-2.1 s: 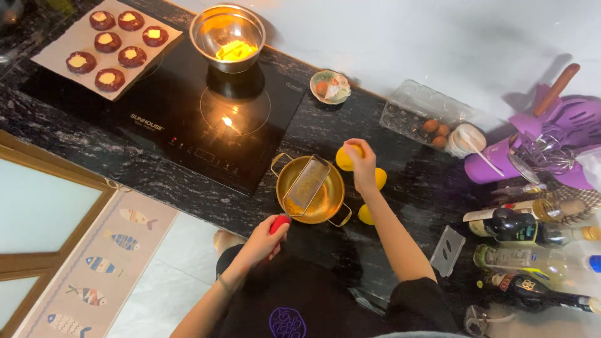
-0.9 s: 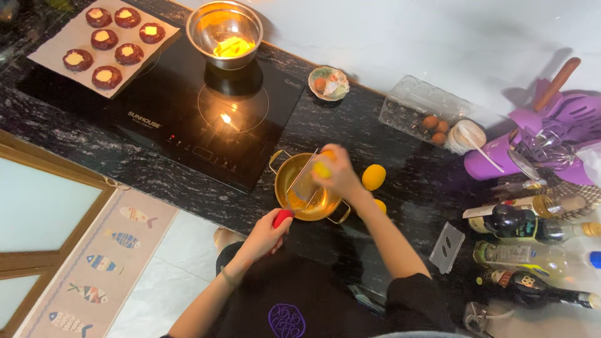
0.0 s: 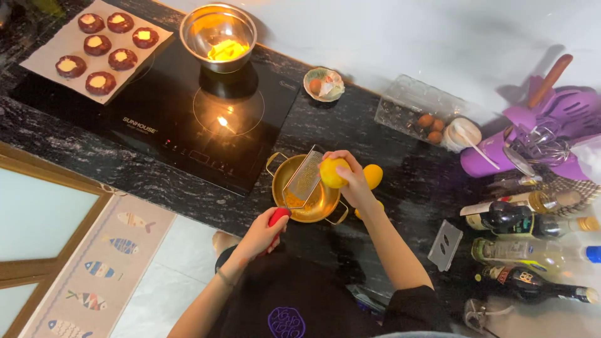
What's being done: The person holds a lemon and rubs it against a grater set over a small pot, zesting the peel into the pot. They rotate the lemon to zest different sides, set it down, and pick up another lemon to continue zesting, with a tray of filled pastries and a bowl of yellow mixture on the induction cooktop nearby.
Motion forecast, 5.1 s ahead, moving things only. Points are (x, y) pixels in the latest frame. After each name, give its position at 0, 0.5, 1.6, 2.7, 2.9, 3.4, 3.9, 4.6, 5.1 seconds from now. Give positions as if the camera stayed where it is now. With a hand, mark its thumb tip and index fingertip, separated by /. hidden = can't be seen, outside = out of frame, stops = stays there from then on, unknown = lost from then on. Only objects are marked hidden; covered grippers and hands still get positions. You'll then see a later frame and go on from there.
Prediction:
yellow lemon: (334, 173) (329, 175) (325, 162) (335, 159) (338, 160) (320, 170) (307, 184) (341, 154) (336, 168)
right hand: (338, 168)/(333, 158) (328, 176)/(325, 163) (314, 173)/(317, 157) (324, 163)/(333, 148) (350, 146)/(337, 146) (306, 182)/(318, 152) (297, 192)/(300, 171) (341, 149)/(341, 137) (339, 153)/(331, 149)

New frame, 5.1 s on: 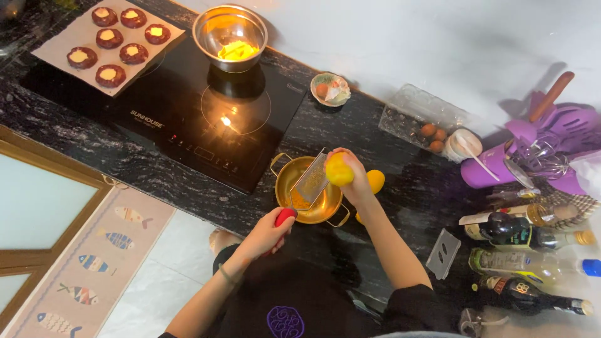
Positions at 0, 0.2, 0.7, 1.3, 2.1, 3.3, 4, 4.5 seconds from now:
yellow lemon: (340, 170) (319, 176) (343, 157) (338, 167) (318, 174) (314, 184) (319, 181) (322, 174)
right hand: (344, 156)/(336, 151) (310, 178)/(314, 164) (342, 147)/(341, 142) (349, 155)/(332, 149) (309, 182)/(310, 163) (305, 192)/(310, 172) (310, 188)/(313, 170) (313, 179)/(318, 161)

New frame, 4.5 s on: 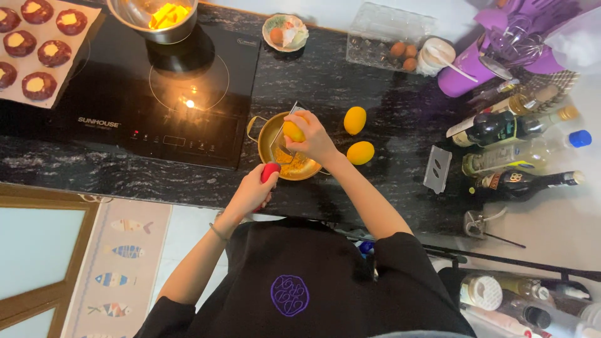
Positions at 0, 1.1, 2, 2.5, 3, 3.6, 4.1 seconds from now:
yellow lemon: (295, 131) (299, 131) (294, 135) (326, 107) (328, 115) (298, 135) (305, 122)
right hand: (287, 139)/(287, 118) (294, 142)/(293, 119) (284, 151)/(283, 131) (315, 116)/(319, 101) (341, 97)/(319, 105) (292, 145)/(295, 119) (298, 142)/(294, 121)

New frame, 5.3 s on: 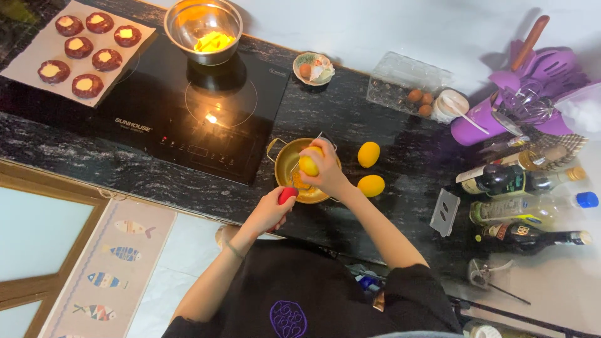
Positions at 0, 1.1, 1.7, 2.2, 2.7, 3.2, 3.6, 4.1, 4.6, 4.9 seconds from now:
yellow lemon: (310, 163) (332, 146) (311, 160) (343, 143) (310, 162) (306, 156) (342, 143) (334, 149) (317, 158) (317, 157)
metal grater with red handle: (298, 172) (306, 165) (299, 172) (306, 166) (296, 170) (295, 167) (304, 166) (306, 162) (302, 164) (303, 167)
right hand: (301, 174)/(303, 155) (335, 141)/(334, 131) (303, 171)/(303, 151) (354, 132)/(340, 130) (300, 174)/(300, 155) (298, 168)/(297, 153) (333, 146)/(337, 135) (347, 136)/(334, 133) (305, 164)/(314, 143) (307, 158)/(311, 145)

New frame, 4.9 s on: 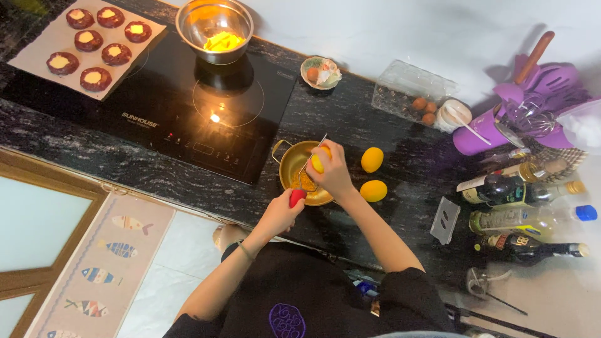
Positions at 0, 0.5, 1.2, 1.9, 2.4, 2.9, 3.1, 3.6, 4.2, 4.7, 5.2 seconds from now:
yellow lemon: (319, 161) (336, 157) (327, 159) (317, 146) (334, 155) (327, 152) (319, 158) (326, 156) (334, 154) (325, 159) (309, 161)
left hand: (304, 201)/(302, 196) (296, 202)/(295, 199) (298, 199)/(296, 198) (294, 198)/(293, 196) (292, 200)/(290, 198) (295, 197)/(295, 196) (298, 197)/(297, 197) (298, 207)/(297, 202) (291, 202)/(290, 198) stops
right hand: (310, 161)/(314, 149) (341, 141)/(332, 141) (324, 154)/(323, 147) (305, 153)/(308, 143) (337, 139)/(326, 142) (325, 152)/(323, 137) (306, 166)/(313, 146) (317, 162)/(323, 149) (344, 138)/(327, 141) (322, 154)/(322, 148) (301, 171)/(302, 155)

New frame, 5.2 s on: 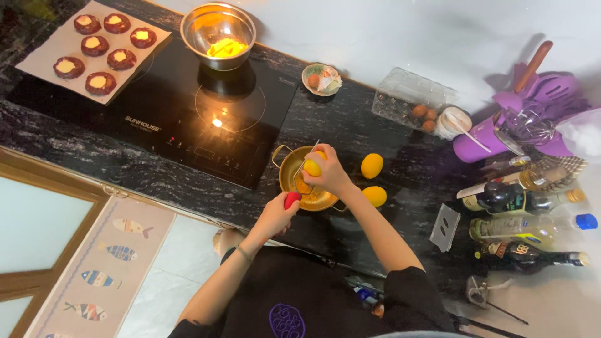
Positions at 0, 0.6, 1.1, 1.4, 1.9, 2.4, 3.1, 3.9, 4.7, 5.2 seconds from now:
yellow lemon: (314, 164) (335, 160) (328, 163) (321, 172) (318, 171) (347, 155) (338, 163) (342, 165) (332, 162) (346, 157)
metal grater with red handle: (301, 172) (308, 170) (309, 169) (306, 168) (302, 169) (309, 171) (312, 168) (313, 167) (308, 170) (309, 174)
right hand: (305, 174)/(307, 158) (344, 143)/(329, 146) (321, 167)/(329, 146) (311, 178)/(317, 160) (311, 183)/(315, 158) (347, 154)/(346, 140) (336, 166)/(336, 147) (355, 153)/(342, 152) (322, 179)/(324, 160) (344, 155)/(347, 143)

